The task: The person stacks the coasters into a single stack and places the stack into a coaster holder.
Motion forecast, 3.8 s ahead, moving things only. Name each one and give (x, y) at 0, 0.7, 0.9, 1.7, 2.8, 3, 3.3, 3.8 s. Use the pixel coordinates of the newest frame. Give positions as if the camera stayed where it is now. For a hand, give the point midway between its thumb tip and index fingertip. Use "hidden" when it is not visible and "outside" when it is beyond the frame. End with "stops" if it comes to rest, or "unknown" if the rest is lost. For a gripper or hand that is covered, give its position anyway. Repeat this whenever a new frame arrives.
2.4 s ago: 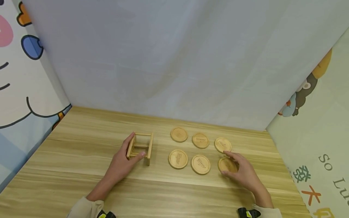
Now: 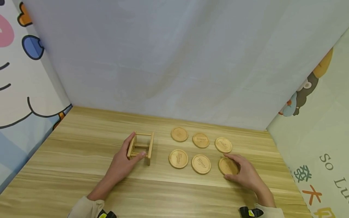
round wooden coaster: (228, 166) (225, 164) (223, 165) (214, 163) (206, 162) (205, 162) stops
right hand: (218, 162) (215, 160) (214, 160) (206, 159) (199, 157) (197, 158) stops

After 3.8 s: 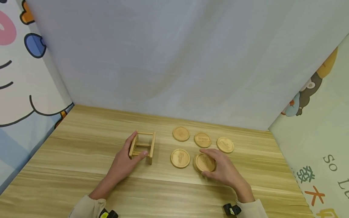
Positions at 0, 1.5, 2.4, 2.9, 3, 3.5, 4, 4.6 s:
right hand: (197, 158) (197, 158) (195, 155) (193, 153) (192, 153) (188, 152) (185, 154) (180, 153)

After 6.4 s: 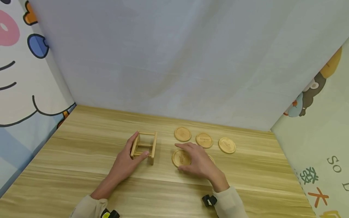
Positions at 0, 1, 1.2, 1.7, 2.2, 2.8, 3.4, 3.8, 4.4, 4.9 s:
round wooden coaster: (182, 159) (182, 158) (182, 158) (182, 160) (184, 158) (197, 155) (204, 154) (207, 156) (209, 158) (207, 160)
right hand: (175, 153) (177, 156) (178, 156) (177, 157) (179, 155) (191, 151) (197, 151) (200, 152) (200, 155) (199, 157)

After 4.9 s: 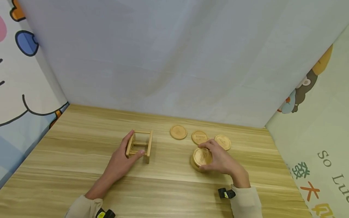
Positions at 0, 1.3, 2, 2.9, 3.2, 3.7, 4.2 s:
right hand: (195, 155) (195, 156) (196, 147) (207, 134) (209, 134) (213, 133) (214, 134)

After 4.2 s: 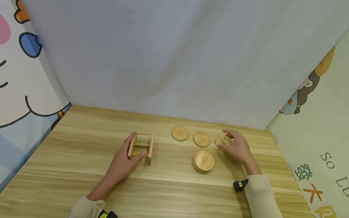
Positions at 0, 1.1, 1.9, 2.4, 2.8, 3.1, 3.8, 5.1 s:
round wooden coaster: (224, 144) (224, 144) (224, 144) (224, 145) (225, 145) (225, 144) (223, 146) (216, 151)
right hand: (216, 136) (215, 139) (215, 140) (215, 142) (214, 142) (214, 142) (214, 144) (207, 149)

